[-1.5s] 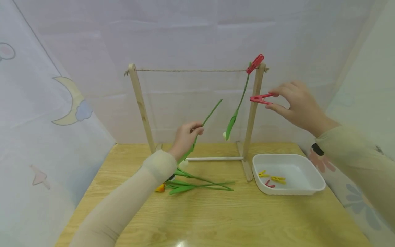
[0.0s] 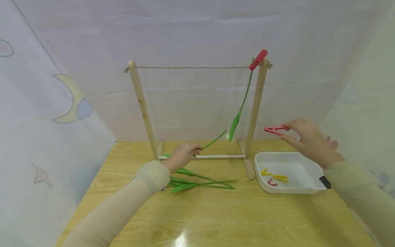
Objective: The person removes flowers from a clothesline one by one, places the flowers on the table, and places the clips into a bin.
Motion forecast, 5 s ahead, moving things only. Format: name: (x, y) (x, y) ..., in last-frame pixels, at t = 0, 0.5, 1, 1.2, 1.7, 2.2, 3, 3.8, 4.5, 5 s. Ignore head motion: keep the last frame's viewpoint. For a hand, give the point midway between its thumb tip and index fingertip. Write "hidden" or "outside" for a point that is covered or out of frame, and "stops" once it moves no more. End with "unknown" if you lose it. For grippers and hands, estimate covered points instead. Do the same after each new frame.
white tulip with green stem: (197, 150) (199, 158) (200, 166) (198, 169) (198, 174) (198, 177) stops
red clothespin: (275, 130) (276, 137) (276, 144) (275, 147) (275, 152) (277, 155) (277, 158) (274, 163) (271, 168) (272, 169)
left hand: (205, 152) (206, 160) (206, 168) (206, 172) (207, 177) (207, 182) (209, 184) stops
right hand: (286, 134) (286, 139) (284, 147) (283, 149) (281, 155) (284, 156) (284, 161) (281, 165) (280, 168) (282, 163)

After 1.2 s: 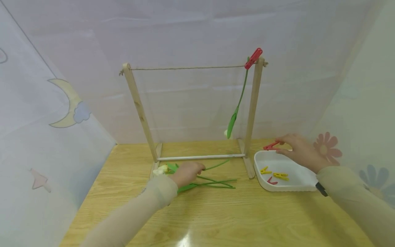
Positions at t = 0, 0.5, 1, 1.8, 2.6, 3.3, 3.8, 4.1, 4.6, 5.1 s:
white tulip with green stem: (197, 169) (197, 175) (197, 178) (199, 180) (199, 179) stops
red clothespin: (273, 146) (273, 151) (276, 154) (275, 157) (273, 161) (271, 166) stops
left hand: (205, 173) (206, 177) (206, 182) (209, 185) (211, 184) (211, 183) (211, 183) (208, 183) (207, 174) (204, 167)
right hand: (281, 148) (280, 154) (283, 155) (283, 159) (281, 163) (280, 166) (281, 162) (284, 159) (280, 154) (275, 147)

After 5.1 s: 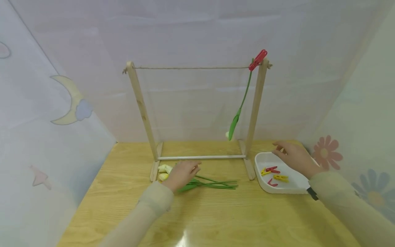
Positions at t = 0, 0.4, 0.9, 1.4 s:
left hand: (205, 167) (204, 156) (203, 143) unknown
right hand: (277, 148) (273, 142) (271, 133) unknown

